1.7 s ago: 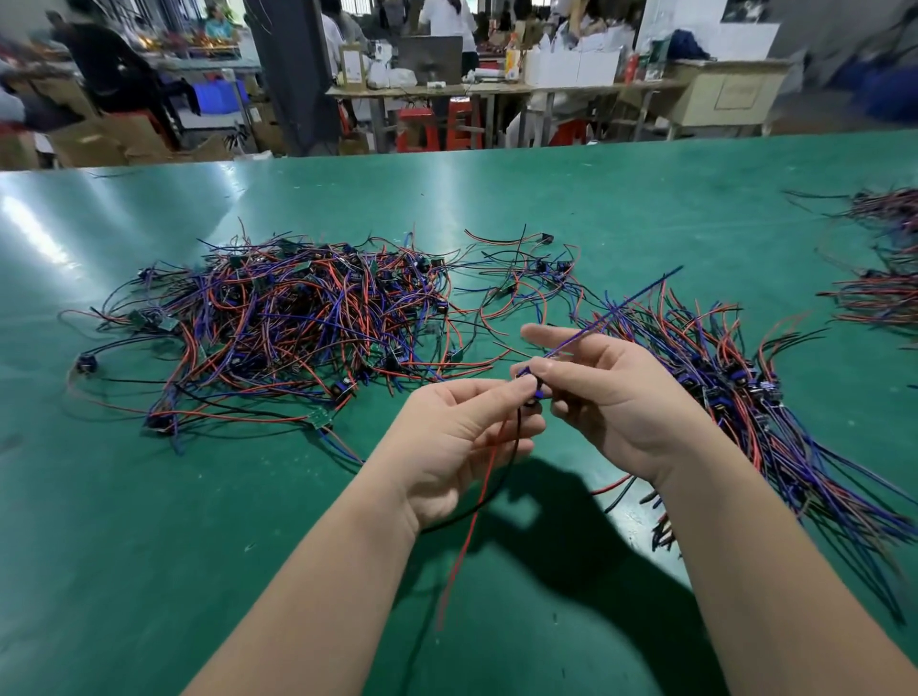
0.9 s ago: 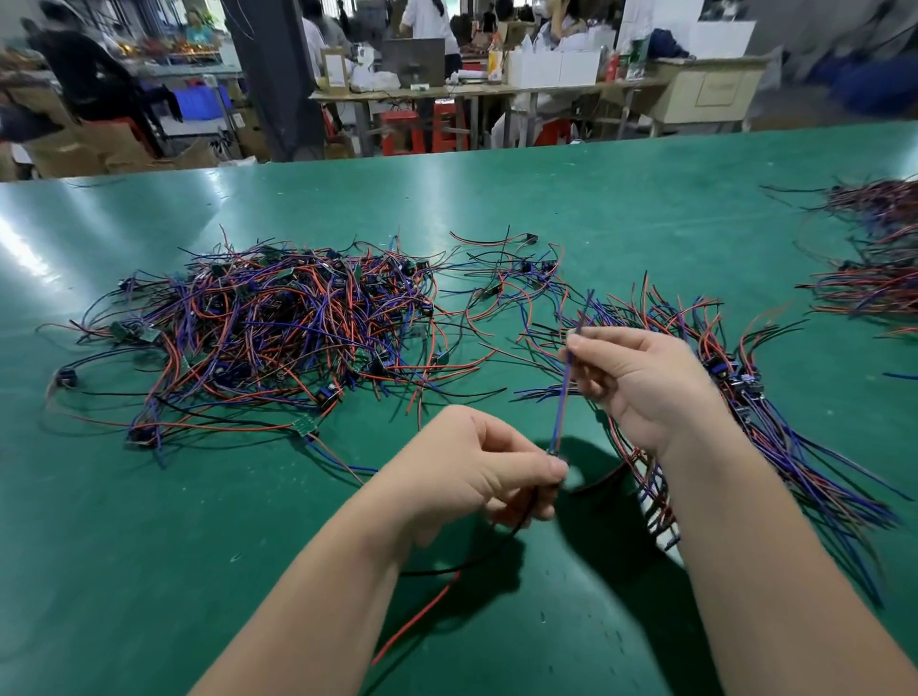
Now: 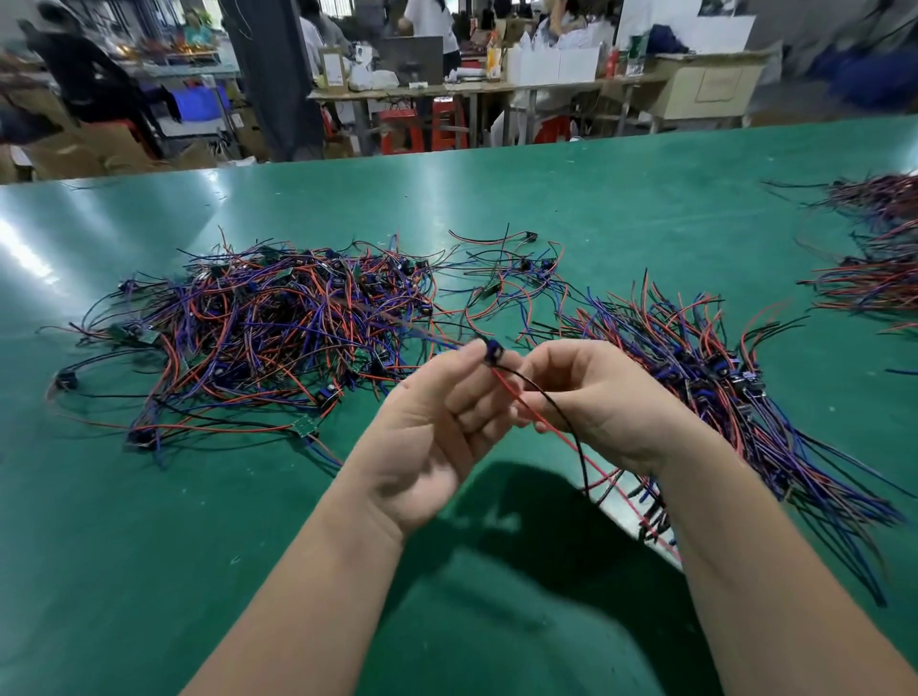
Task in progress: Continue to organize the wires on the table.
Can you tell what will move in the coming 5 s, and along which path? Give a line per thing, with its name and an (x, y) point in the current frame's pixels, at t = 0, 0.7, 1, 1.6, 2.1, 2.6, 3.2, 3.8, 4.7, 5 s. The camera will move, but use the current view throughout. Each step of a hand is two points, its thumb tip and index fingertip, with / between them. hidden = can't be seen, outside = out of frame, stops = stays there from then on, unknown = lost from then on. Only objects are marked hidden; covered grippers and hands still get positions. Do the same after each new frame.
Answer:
small module with red, black and blue wires: (492, 352) (473, 341) (479, 338) (531, 393) (558, 474) (529, 498) (488, 411) (633, 350) hidden hidden
small module with red, black and blue wires: (304, 426) (304, 426) (304, 426) (304, 426) (304, 426) (304, 426) (304, 426) (365, 395) (454, 349) (484, 388)
left hand: (499, 355)/(516, 354) (466, 338)/(469, 366) (476, 338)/(476, 355) (554, 408)/(551, 393) (572, 473)/(568, 490) (552, 514)/(534, 517) (494, 401)/(499, 435) (396, 385)/(385, 362) (459, 374)/(423, 309) (504, 406)/(477, 315)
right hand: (498, 420)/(515, 391) (481, 399)/(481, 341) (506, 357)/(511, 330) (530, 355)/(516, 344) (561, 335)/(577, 342) (594, 326)/(637, 347) (460, 439)/(456, 400) (638, 359)/(608, 316) (485, 352)/(474, 374) (484, 374)/(480, 370)

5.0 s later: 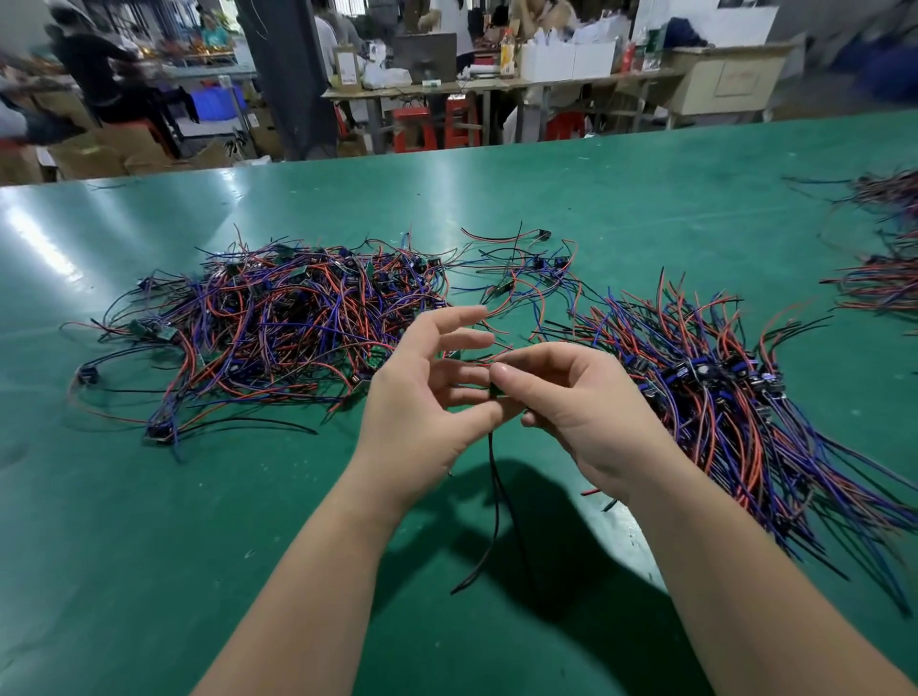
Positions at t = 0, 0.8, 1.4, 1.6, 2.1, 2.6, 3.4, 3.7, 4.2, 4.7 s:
small module with red, black and blue wires: (496, 387) (468, 342) (512, 387) (520, 390) (551, 466) (546, 454) (519, 349) (608, 346) (542, 395) (568, 501)
left hand: (517, 406)/(490, 314) (485, 366)/(502, 365) (530, 394)/(535, 417) (540, 398)/(543, 416) (572, 486)/(560, 505) (568, 476)/(565, 478) (523, 367)/(533, 370) (554, 395)/(571, 356) (554, 420)/(555, 423) (579, 521)/(562, 519)
right hand: (497, 374)/(493, 369) (508, 353)/(497, 368) (509, 365)/(504, 374) (523, 361)/(528, 363) (629, 292)/(650, 313) (687, 284)/(626, 312) (533, 345)/(518, 338) (597, 313)/(591, 320) (530, 365)/(543, 368) (618, 308)/(634, 321)

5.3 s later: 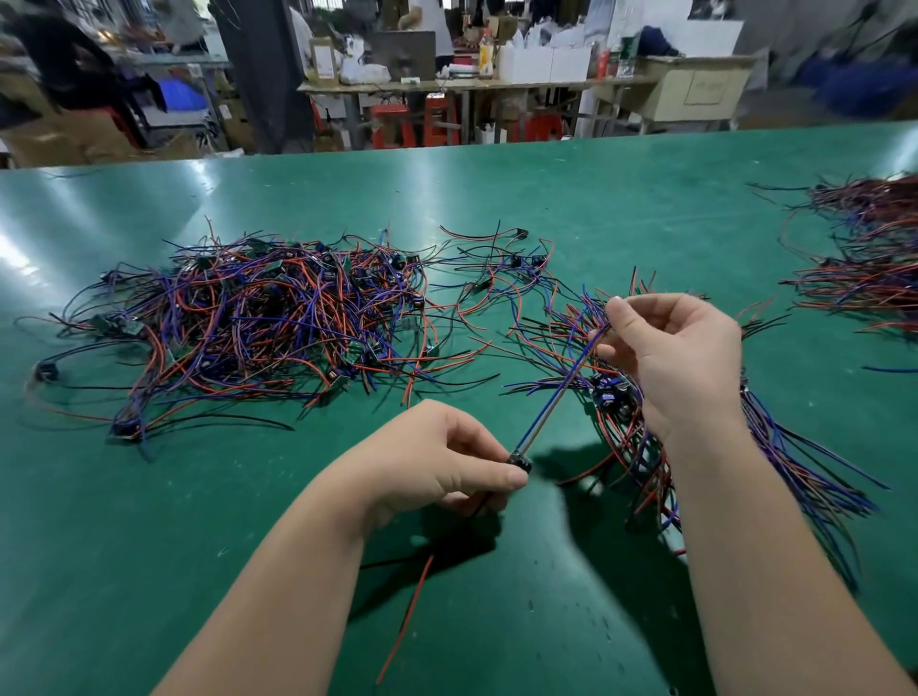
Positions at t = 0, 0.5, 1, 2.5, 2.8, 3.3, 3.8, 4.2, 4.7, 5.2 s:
small module with red, black and blue wires: (519, 462) (471, 398) (552, 327) hidden hidden hidden hidden hidden hidden hidden
small module with red, black and blue wires: hidden hidden hidden hidden (427, 345) (482, 320) (452, 335) (473, 365) (526, 428) (528, 451)
left hand: (525, 479)/(514, 481) (476, 374)/(479, 402) (469, 335)/(533, 364) (441, 348)/(443, 371) (524, 421)/(507, 423) (543, 380)/(526, 443) (441, 322)/(470, 318) (470, 347)/(502, 382) (546, 427)/(543, 453) (546, 458)/(534, 485)
right hand: (608, 300)/(620, 308) (463, 416)/(466, 378) (543, 329)/(547, 311) (519, 365)/(516, 389) (530, 307)/(493, 340) (504, 354)/(506, 348) (472, 388)/(472, 380) (475, 376)/(457, 340) (551, 333)/(561, 343) (615, 299)/(631, 319)

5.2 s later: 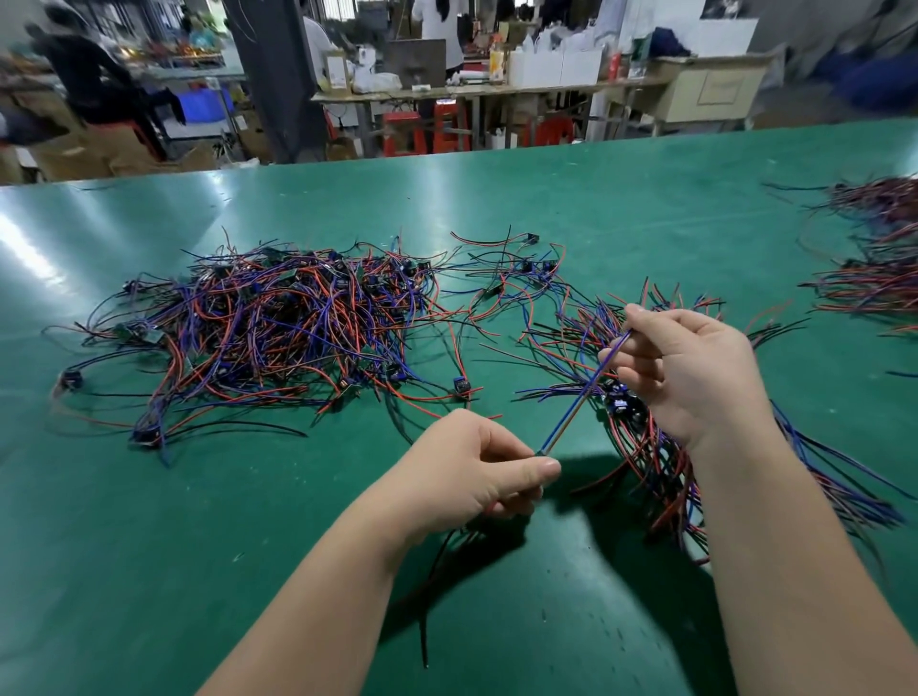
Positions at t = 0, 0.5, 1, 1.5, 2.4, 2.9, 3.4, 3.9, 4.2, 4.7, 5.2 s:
small module with red, black and blue wires: (539, 459) (522, 452) (483, 350) (523, 338) (533, 445) (519, 461) (524, 455) (487, 391) (575, 326) (596, 344) hidden
left hand: (558, 467)/(546, 494) (540, 462)/(547, 455) (471, 345)/(495, 351) (558, 401)/(539, 377) (554, 458)/(540, 463) (545, 478)/(523, 478) (553, 471)/(526, 470) (484, 364)/(492, 401) (442, 343)/(465, 369) (485, 408)/(453, 401) (467, 409)/(462, 427)
right hand: (626, 305)/(643, 326) (613, 312)/(605, 338) (498, 414)/(507, 379) (539, 331)/(533, 335) (600, 312)/(626, 329) (617, 306)/(634, 337) (640, 300)/(634, 320) (472, 412)/(487, 384) (564, 338)/(571, 317) (585, 343)/(575, 336) (536, 386)/(522, 393)

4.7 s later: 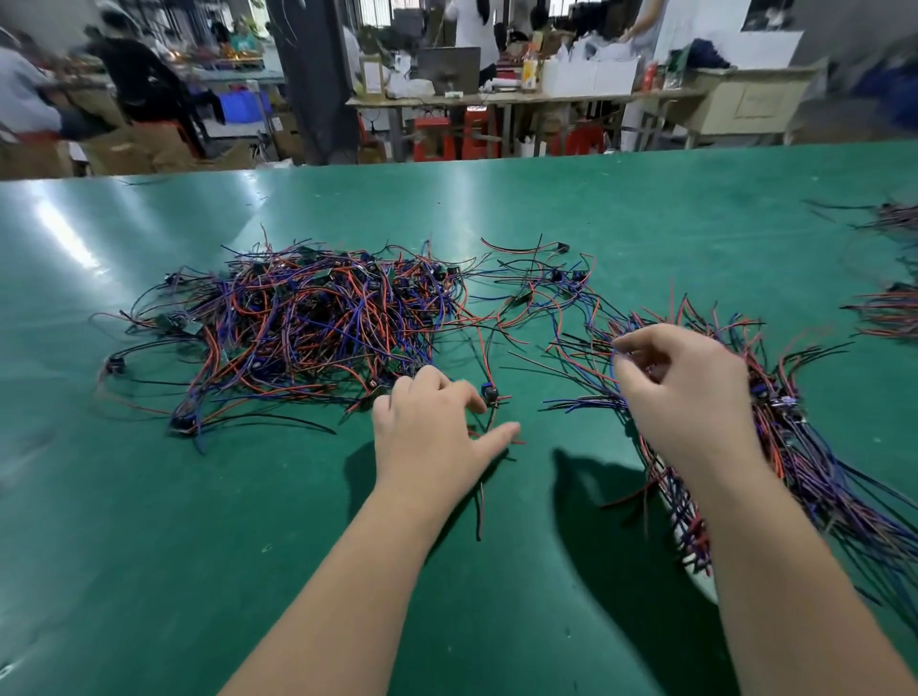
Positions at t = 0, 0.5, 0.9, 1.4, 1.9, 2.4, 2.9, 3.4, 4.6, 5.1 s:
small module with red, black and blue wires: hidden hidden hidden (550, 357) (532, 361) (514, 285) (556, 276) stops
small module with red, black and blue wires: (489, 392) (489, 392) (489, 392) hidden hidden hidden (446, 392) (444, 400) (555, 435) (572, 547)
left hand: (514, 417)/(481, 408) (494, 417)/(489, 434) (495, 416)/(487, 430) (533, 406)/(535, 403) (518, 353)/(535, 356) (451, 359)/(465, 346) (438, 400)/(436, 372) (451, 393)/(428, 388) (565, 433)/(562, 438) (589, 529)/(596, 517)
right hand: (620, 357)/(610, 349) (567, 398)/(553, 404) (562, 404)/(548, 410) (537, 392)/(540, 385) (528, 415)/(508, 400) (565, 314)/(549, 317) (566, 259)/(573, 243) (533, 355)/(524, 362) (563, 348)/(565, 353) (666, 298)/(676, 313)

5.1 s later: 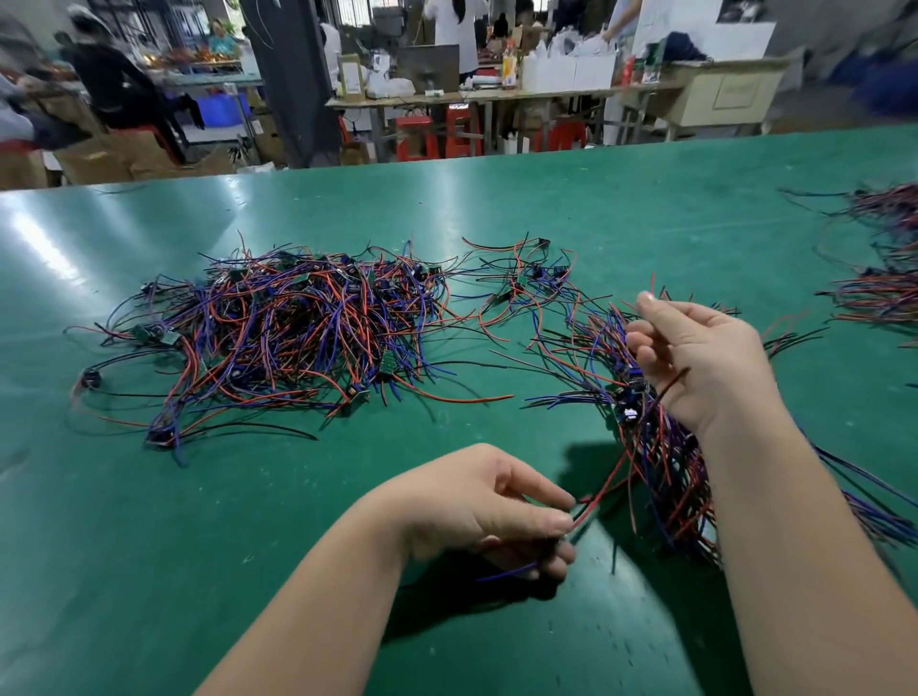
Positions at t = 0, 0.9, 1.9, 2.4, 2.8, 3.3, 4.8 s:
small module with red, black and blue wires: (552, 542) (494, 351) (571, 379) (540, 443) (545, 470) (542, 476) (497, 402)
left hand: (568, 524)/(576, 511) (483, 360)/(495, 361) (525, 405)/(544, 390) (552, 429)/(558, 453) (560, 455)/(565, 478) (558, 474)/(554, 486) (488, 376)/(497, 405)
right hand: (639, 292)/(649, 306) (488, 367)/(502, 350) (557, 348)/(553, 357) (527, 418)/(517, 411) (525, 445)/(512, 443) (577, 336)/(590, 351) (483, 410)/(492, 392)

